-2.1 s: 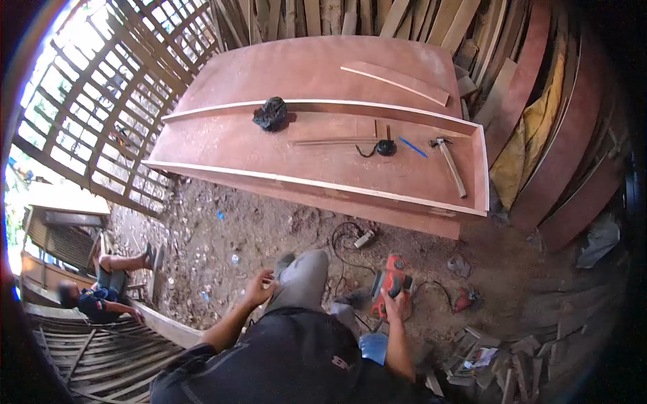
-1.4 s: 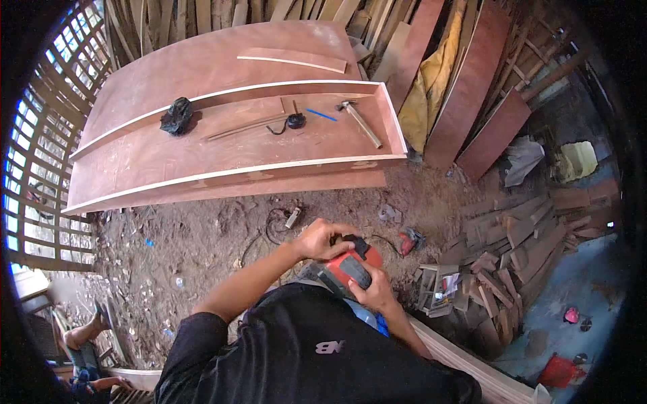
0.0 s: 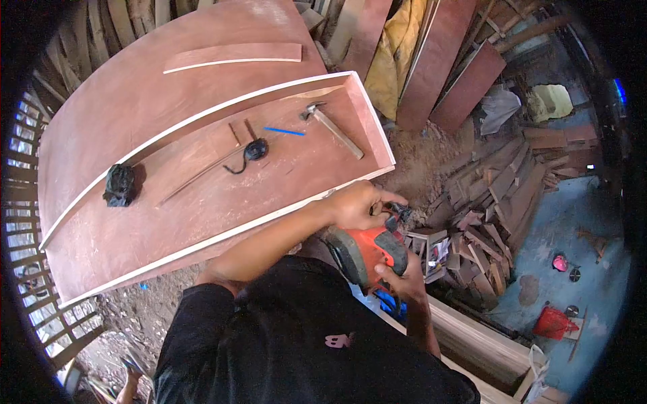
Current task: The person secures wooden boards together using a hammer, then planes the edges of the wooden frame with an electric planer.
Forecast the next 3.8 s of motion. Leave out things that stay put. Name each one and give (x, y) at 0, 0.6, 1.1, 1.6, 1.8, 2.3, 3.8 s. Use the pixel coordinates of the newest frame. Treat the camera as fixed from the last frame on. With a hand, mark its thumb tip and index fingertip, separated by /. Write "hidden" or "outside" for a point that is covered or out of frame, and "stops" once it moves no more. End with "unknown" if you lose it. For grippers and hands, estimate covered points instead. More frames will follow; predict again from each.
red electric planer: (371, 250) (416, 184) (403, 164) (397, 140) (391, 128) (374, 94) (399, 150)
left hand: (385, 218)/(400, 201) (328, 201)/(323, 184) (321, 199)/(321, 187) (322, 197)/(322, 187) (314, 200)/(319, 189) (316, 200)/(320, 189) (319, 198)/(323, 186)
right hand: (380, 263)/(384, 252) (427, 196)/(432, 186) (413, 178)/(417, 170) (406, 148)/(408, 143) (399, 134)/(401, 132) (381, 89)/(382, 94) (407, 158)/(412, 154)

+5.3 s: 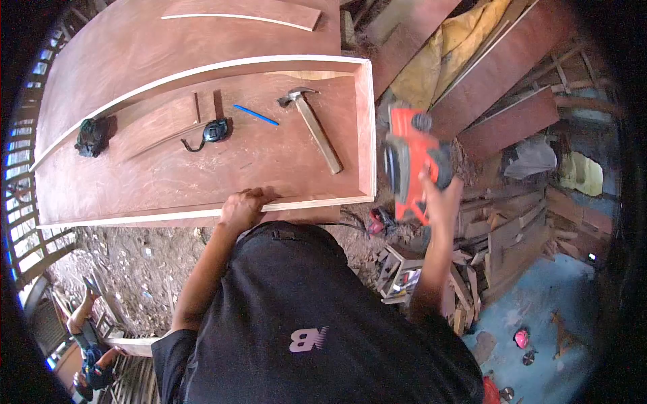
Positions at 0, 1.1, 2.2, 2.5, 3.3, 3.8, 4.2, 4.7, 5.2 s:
red electric planer: (414, 160) (384, 145) (416, 193) (394, 232) (381, 167) (377, 111) (375, 74) (416, 159) (384, 224)
right hand: (423, 171)/(429, 170) (391, 157)/(396, 156) (422, 207)/(431, 205) (398, 254)/(403, 248) (389, 181)/(394, 177) (388, 114)/(389, 120) (386, 69)/(386, 74) (421, 168)/(427, 164) (385, 246)/(393, 240)

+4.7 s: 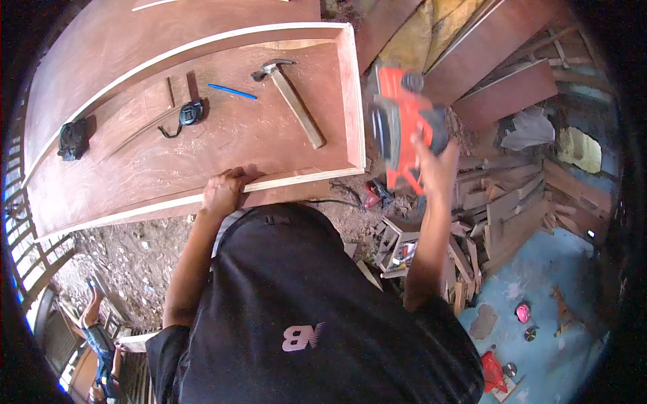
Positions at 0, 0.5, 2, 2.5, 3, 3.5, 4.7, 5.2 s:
red electric planer: (405, 125) (375, 197) (360, 25) (390, 186) (371, 164) (366, 95) (388, 187) (371, 159)
right hand: (412, 134)/(419, 131) (377, 221)/(385, 215) (371, 17)/(375, 23) (395, 205)/(406, 197) (376, 188)/(384, 181) (376, 100)/(378, 101) (393, 211)/(402, 203) (377, 182)/(387, 175)

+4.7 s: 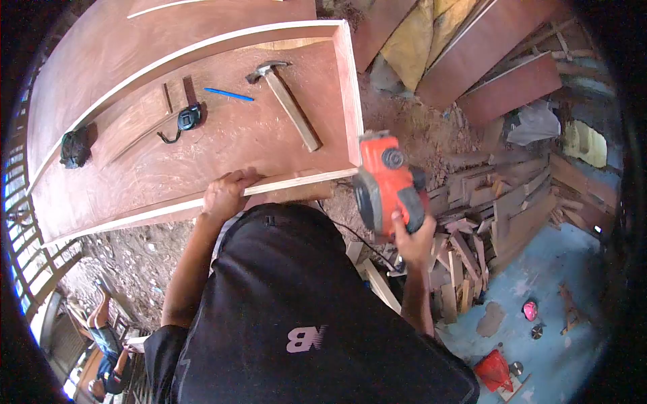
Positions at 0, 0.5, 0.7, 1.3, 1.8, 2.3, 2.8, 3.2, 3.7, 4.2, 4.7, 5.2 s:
red electric planer: (389, 188) (370, 160) (368, 135) (354, 58) (389, 65) (382, 207) (366, 139) (357, 79) (350, 23) (391, 175) (370, 163) (360, 80)
right hand: (394, 212)/(404, 205) (377, 184)/(388, 176) (377, 151)/(388, 143) (367, 53)/(369, 61) (399, 63)/(403, 67) (387, 232)/(395, 225) (374, 159)/(381, 155) (372, 82)/(374, 88) (360, 16)/(363, 23) (398, 198)/(409, 187) (376, 187)/(384, 182) (372, 85)/(376, 88)

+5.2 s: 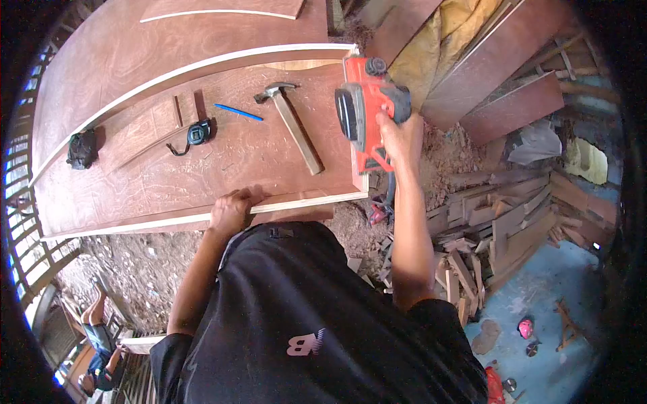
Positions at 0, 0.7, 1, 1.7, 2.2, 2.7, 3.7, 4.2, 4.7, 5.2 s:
red electric planer: (368, 109) (399, 89) (403, 201) (369, 167) (365, 98) (377, 57) (374, 184) (368, 105) (366, 45) (405, 196)
right hand: (380, 115)/(383, 117) (406, 90)/(413, 91) (406, 222)/(417, 216) (376, 187)/(385, 180) (379, 98)/(379, 104) (387, 54)/(391, 59) (379, 207)/(387, 201) (381, 110)/(385, 111) (378, 38)/(380, 45) (411, 220)/(425, 214)

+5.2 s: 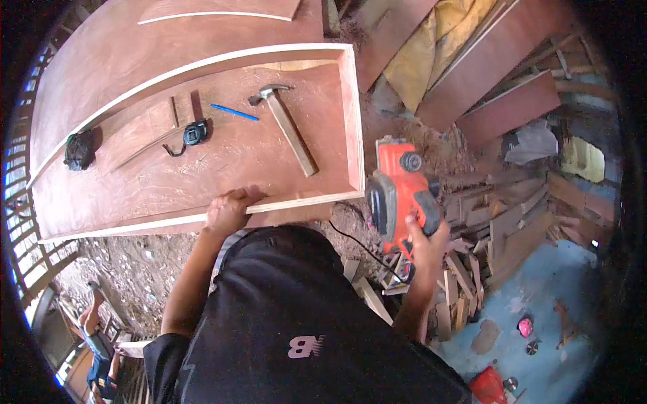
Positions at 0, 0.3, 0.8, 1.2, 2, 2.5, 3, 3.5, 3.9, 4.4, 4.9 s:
red electric planer: (401, 195) (382, 229) (370, 171) (359, 102) (407, 101) (382, 229) (370, 176) (363, 123) (359, 82) (404, 106) (382, 225)
right hand: (408, 218)/(422, 213) (385, 257)/(394, 249) (375, 189)/(383, 184) (369, 109)/(373, 103) (416, 106)/(419, 103) (385, 252)/(394, 246) (376, 194)/(385, 187) (373, 128)/(377, 133) (371, 78)/(372, 83) (414, 107)/(416, 106) (388, 249)/(395, 242)

